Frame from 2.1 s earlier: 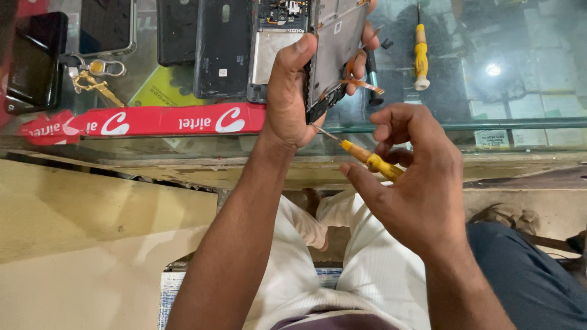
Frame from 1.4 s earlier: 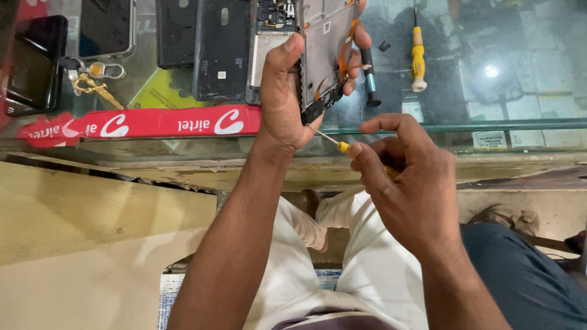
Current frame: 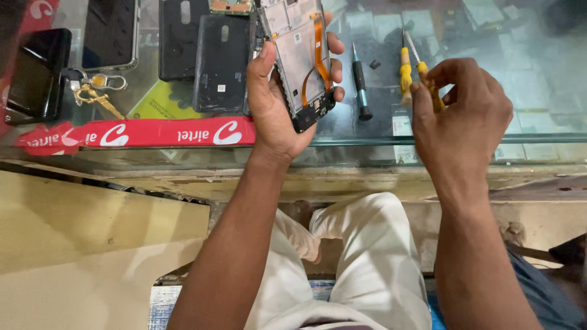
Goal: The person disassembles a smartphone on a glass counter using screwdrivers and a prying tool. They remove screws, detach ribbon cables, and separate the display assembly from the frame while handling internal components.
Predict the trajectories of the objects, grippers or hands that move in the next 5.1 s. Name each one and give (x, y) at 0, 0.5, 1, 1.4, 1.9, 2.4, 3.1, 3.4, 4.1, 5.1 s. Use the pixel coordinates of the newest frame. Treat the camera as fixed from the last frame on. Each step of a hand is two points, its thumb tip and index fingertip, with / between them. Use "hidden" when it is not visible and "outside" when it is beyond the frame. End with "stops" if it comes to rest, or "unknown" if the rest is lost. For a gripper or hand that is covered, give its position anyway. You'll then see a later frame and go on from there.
phone display assembly with orange ribbon cables: (299, 57) (292, 53) (293, 51) (296, 50) (295, 50) (292, 51) (287, 52) (288, 52) (293, 50) (302, 45)
left hand: (262, 46)/(325, 26) (260, 43)/(313, 22) (264, 44)/(311, 29) (270, 45)/(317, 37) (266, 46)/(314, 35) (263, 47)/(310, 26) (258, 48)/(306, 26) (259, 48)/(304, 23) (268, 48)/(313, 31) (289, 54)/(323, 42)
right hand: (418, 88)/(435, 81) (332, 131)/(340, 122) (312, 128)/(318, 127) (314, 130)/(317, 131) (308, 128)/(316, 128) (310, 132)/(316, 130) (309, 133)/(314, 119) (309, 131)/(311, 119) (311, 130)/(314, 130) (320, 130)/(329, 143)

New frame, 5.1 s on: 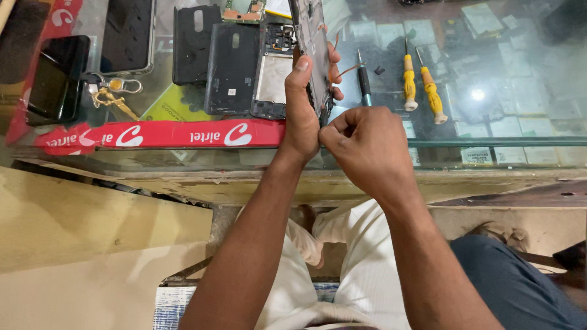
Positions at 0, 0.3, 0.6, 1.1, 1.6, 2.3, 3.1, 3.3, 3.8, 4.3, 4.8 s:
phone display assembly with orange ribbon cables: (314, 51) (314, 50) (308, 50) (311, 51) (307, 51) (292, 52) (311, 47) (355, 18) (376, 12) (400, 21) (396, 24)
left hand: (302, 59)/(333, 49) (300, 61)/(328, 31) (291, 57)/(325, 38) (296, 61)/(328, 41) (290, 59)/(324, 46) (267, 55)/(310, 46) (271, 48)/(315, 23) (295, 51)/(315, 29) (342, 66)/(335, 53) (346, 66)/(343, 62) (341, 62)/(347, 74)
right hand: (330, 132)/(338, 144) (329, 132)/(332, 147) (326, 133)/(332, 141) (327, 134)/(328, 144) (326, 135)/(329, 141) (324, 129)/(325, 120) (340, 93)/(340, 66) (363, 67)/(380, 48) (373, 57)/(397, 37) (360, 62)/(393, 28) (363, 64)/(387, 47)

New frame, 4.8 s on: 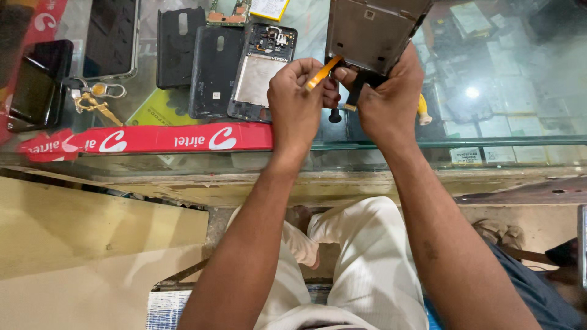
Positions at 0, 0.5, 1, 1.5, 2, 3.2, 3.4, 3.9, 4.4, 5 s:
phone display assembly with orange ribbon cables: (374, 26) (380, 25) (374, 28) (373, 27) (376, 28) (371, 28) (360, 31) (364, 29) (363, 30) (362, 34)
left hand: (322, 64)/(329, 76) (320, 63)/(330, 72) (327, 71)/(325, 70) (330, 73)/(323, 77) (331, 73)/(326, 74) (335, 85)/(332, 80) (332, 93)/(328, 83) (325, 86)/(322, 82) stops
right hand: (344, 66)/(366, 49) (345, 64)/(371, 44) (340, 66)/(373, 30) (343, 66)/(379, 32) (343, 69)/(379, 35) (351, 71)/(385, 24) (342, 75)/(374, 35) (342, 71)/(381, 28) (344, 71)/(380, 30) (340, 77)/(379, 35)

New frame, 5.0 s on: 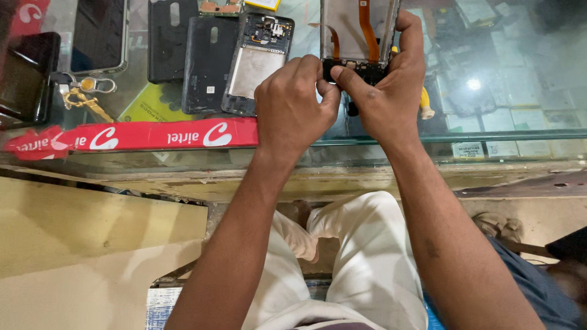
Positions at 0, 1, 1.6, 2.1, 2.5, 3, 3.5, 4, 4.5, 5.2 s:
left hand: (322, 79)/(316, 78) (321, 72)/(314, 68) (322, 68)/(312, 71) (320, 71)/(315, 64) (322, 65)/(314, 63) (315, 66)/(311, 62) (311, 63)/(307, 66) (317, 64)/(312, 68) (312, 65)/(309, 66) (314, 61)/(309, 55)
right hand: (338, 69)/(378, 23) (336, 66)/(383, 19) (334, 56)/(382, 15) (337, 61)/(385, 15) (334, 64)/(376, 21) (336, 63)/(374, 17) (329, 66)/(364, 32) (328, 64)/(367, 27) stops

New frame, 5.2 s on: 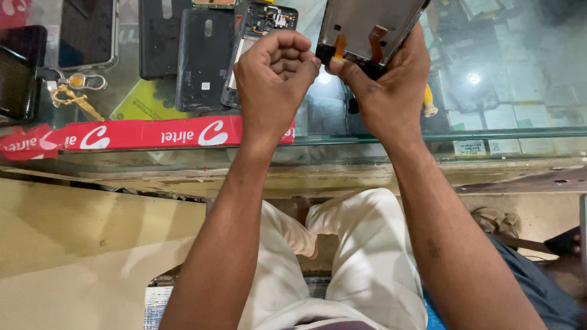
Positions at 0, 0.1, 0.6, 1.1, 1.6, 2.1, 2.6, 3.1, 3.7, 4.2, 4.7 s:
phone display assembly with orange ribbon cables: (371, 22) (371, 21) (370, 21) (366, 21) (370, 18) (371, 19) (371, 20) (374, 20) (312, 16) (284, 6) (276, 11)
left hand: (314, 57)/(309, 50) (314, 58)/(313, 48) (313, 59)/(311, 47) (316, 61)/(312, 60) (310, 52)/(305, 61) (321, 63)/(315, 62) (321, 65)/(314, 66) (311, 60)/(303, 67) (290, 33)/(306, 26) (290, 40)/(282, 11) (284, 59)/(269, 3)
right hand: (333, 59)/(370, 22) (334, 64)/(371, 23) (334, 62)/(371, 23) (329, 58)/(369, 20) (336, 57)/(374, 12) (335, 54)/(375, 13) (332, 61)/(374, 21) (336, 61)/(377, 17) (344, 49)/(361, 13) (338, 112)/(344, 91) (409, 90)/(418, 76)

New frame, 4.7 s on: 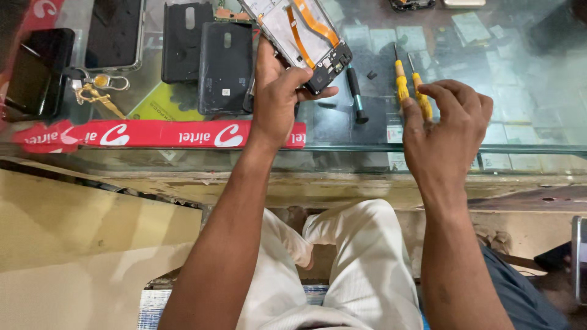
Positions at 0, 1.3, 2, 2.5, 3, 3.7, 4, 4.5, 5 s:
yellow screwdriver: (402, 82) (374, 129) (358, 130) (352, 130) stops
left hand: (303, 72)/(291, 22) (315, 74)/(295, 31) (318, 77)/(299, 31) stops
right hand: (414, 106)/(422, 94) (382, 135)/(377, 120) (365, 136)/(363, 124) (363, 133)/(356, 119) (354, 136)/(353, 121) (358, 132)/(355, 121) (358, 132)/(356, 120) (357, 132)/(355, 120) (347, 125)/(350, 114)

